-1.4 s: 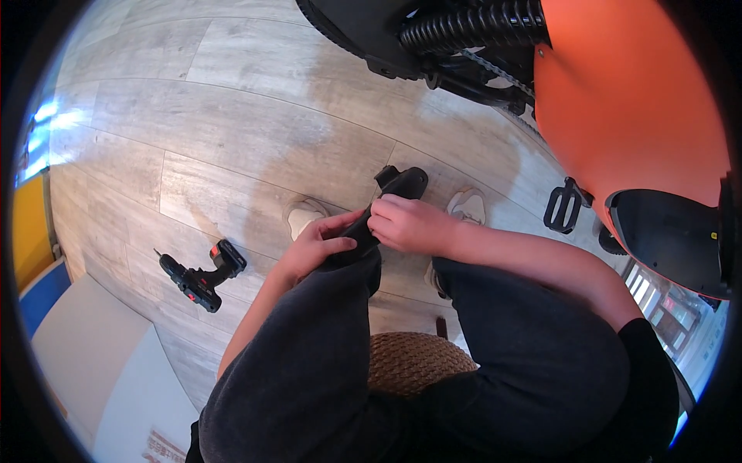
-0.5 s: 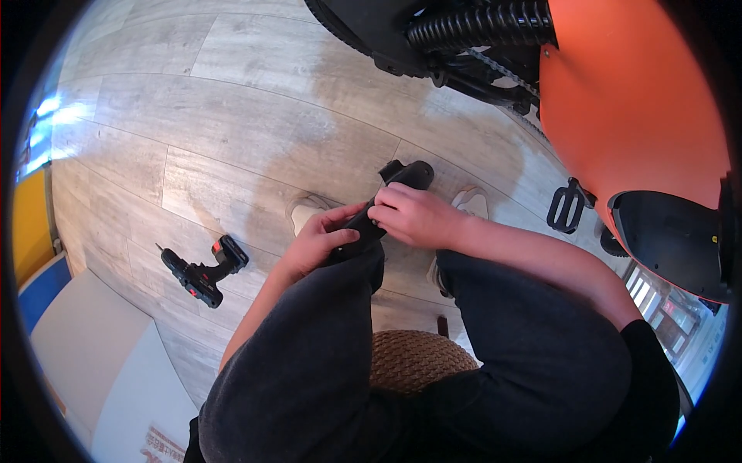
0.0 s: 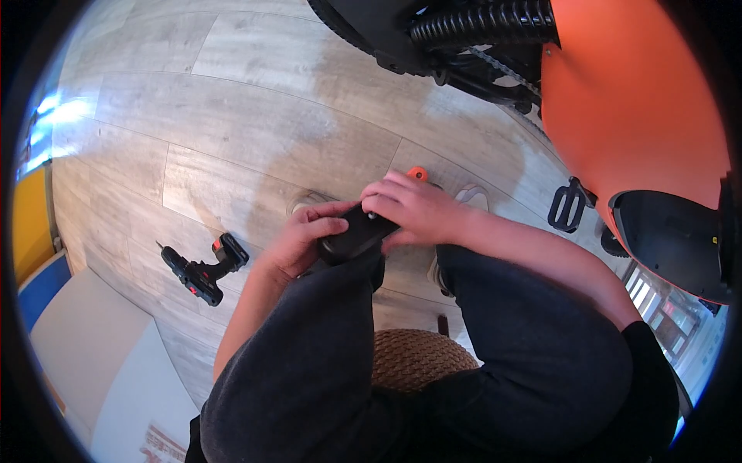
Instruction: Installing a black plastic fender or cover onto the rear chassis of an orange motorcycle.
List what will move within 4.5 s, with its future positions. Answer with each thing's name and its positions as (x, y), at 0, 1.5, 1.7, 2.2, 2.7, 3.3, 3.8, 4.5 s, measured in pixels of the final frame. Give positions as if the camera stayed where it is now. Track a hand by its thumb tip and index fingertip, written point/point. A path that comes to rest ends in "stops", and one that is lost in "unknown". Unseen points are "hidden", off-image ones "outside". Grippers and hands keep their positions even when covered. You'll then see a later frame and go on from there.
long black plastic cover: (362, 228) (389, 210) (393, 207) (443, 170) stops
small silver bolt: (371, 215) hidden hidden (354, 175) (356, 166) (380, 103) (394, 68) (400, 68)
left hand: (339, 218)/(357, 204) (374, 182)/(370, 167) (359, 171)/(374, 171) (349, 173)/(350, 170) (342, 163)/(343, 151) (391, 70)/(380, 67) (396, 69)/(388, 65) (401, 66)/(397, 67)
right hand: (384, 230)/(369, 206) (388, 166)/(378, 159) (389, 168)/(376, 159) (436, 139)/(440, 134) (436, 152)/(443, 135) (622, 231)/(583, 203) (529, 203)/(506, 196) (526, 213)/(501, 204)

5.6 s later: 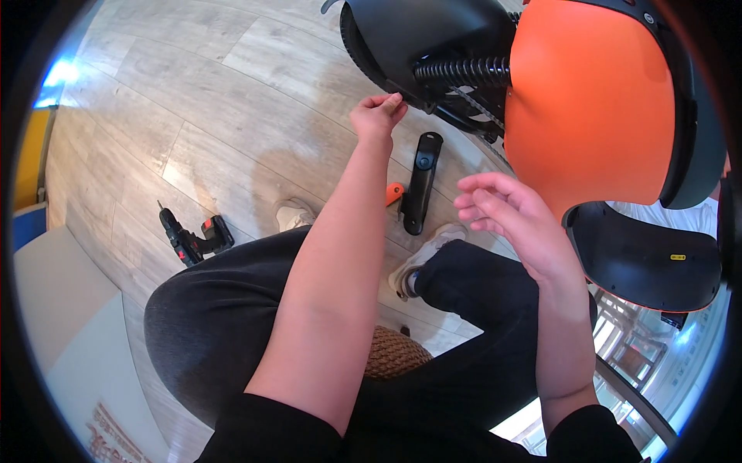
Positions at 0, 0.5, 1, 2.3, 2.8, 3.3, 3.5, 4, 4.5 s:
right hand: (480, 194)/(463, 187) (482, 194)/(463, 187) (476, 195)/(458, 191) (475, 195)/(456, 191) (473, 194)/(455, 191) (475, 193)/(457, 189) (479, 188)/(460, 185) (480, 190)/(461, 188) (464, 200)/(448, 194)

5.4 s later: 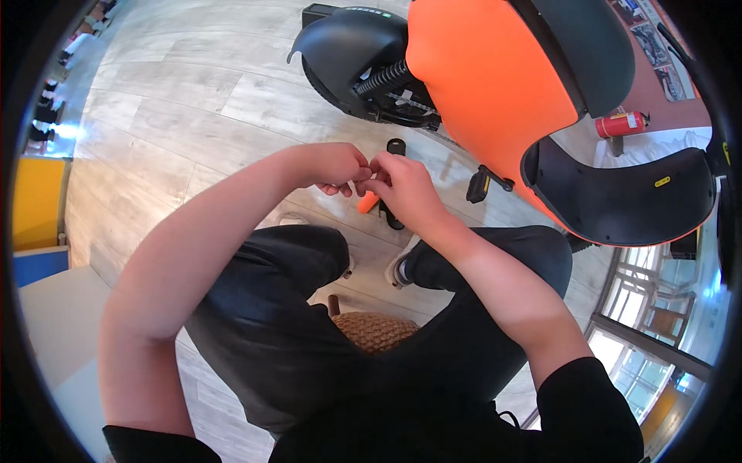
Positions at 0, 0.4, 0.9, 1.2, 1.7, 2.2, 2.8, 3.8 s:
small silver bolt: hidden hidden (363, 151) (356, 151) (364, 165) (365, 170) (365, 176) (366, 114)
left hand: (368, 174)/(367, 185) (376, 178)/(367, 187) (360, 119)/(359, 108) (363, 116)/(367, 111) (365, 114)/(366, 115) (361, 114)/(363, 116) (359, 113)/(356, 116) (354, 114)/(352, 117)
right hand: (370, 181)/(375, 174) (377, 183)/(379, 186) (369, 154)/(355, 153) (366, 149)/(350, 156) (370, 159)/(363, 161) unknown

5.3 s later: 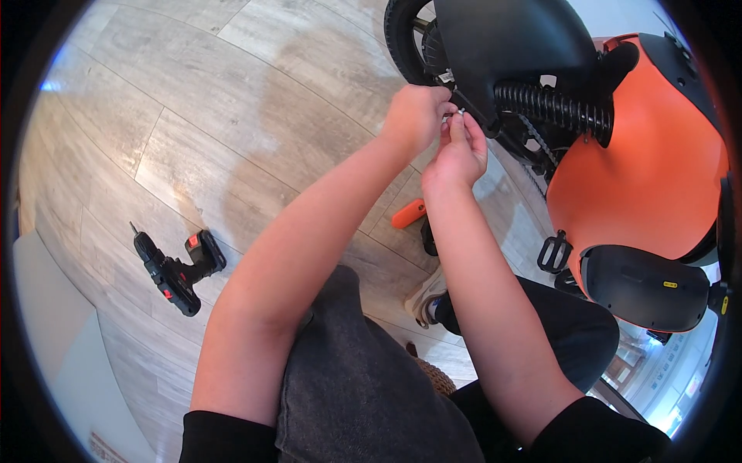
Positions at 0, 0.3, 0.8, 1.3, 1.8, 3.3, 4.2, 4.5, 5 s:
small silver bolt: (460, 111) (459, 109) (461, 109) (458, 108) hidden (456, 111) (458, 112) (456, 109) (449, 130)
left hand: (447, 106)/(440, 108) (445, 103)/(442, 101) (447, 101)/(445, 99) (447, 95)/(442, 93) (443, 97)/(441, 97) (456, 91)/(446, 86) (452, 94)/(440, 90) stops

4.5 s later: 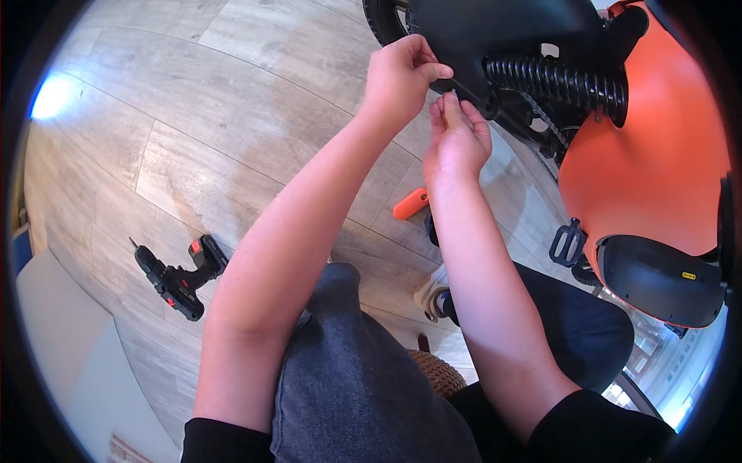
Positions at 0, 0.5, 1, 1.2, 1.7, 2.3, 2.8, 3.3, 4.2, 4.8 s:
small silver bolt: (451, 90) (445, 113) (439, 135) (444, 131) (430, 142) (452, 105) (459, 109) (465, 113) (460, 120) (463, 106)
left hand: (445, 71)/(432, 68) (446, 72)/(430, 70) (444, 71)/(432, 69) (444, 71)/(433, 69) (462, 71)/(445, 63) (463, 69)/(448, 64) (456, 67)/(442, 61) stops
right hand: (451, 95)/(463, 101) (454, 89)/(457, 94) (440, 127)/(434, 121) (445, 119)/(439, 113) (437, 142)/(434, 135) (452, 115)/(458, 109) (458, 94)/(459, 89) (466, 116)/(463, 112) (466, 124)/(463, 121) (465, 109)/(464, 105)

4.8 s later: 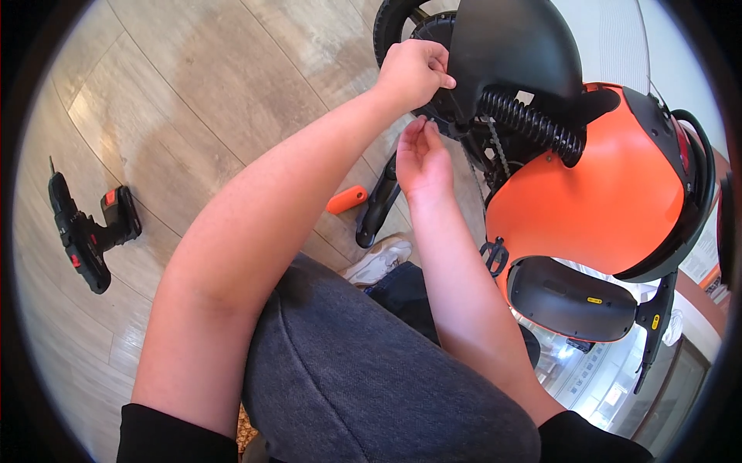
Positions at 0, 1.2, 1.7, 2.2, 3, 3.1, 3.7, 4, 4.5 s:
small silver bolt: (428, 119) hidden (434, 108) (439, 102) (439, 100) (438, 99) (434, 103) stops
right hand: (430, 122)/(427, 119) (444, 121)/(439, 117) (431, 112)/(433, 110) (434, 100)/(432, 98) (438, 99)/(432, 95) (438, 100)/(432, 95) (434, 104)/(431, 102) stops

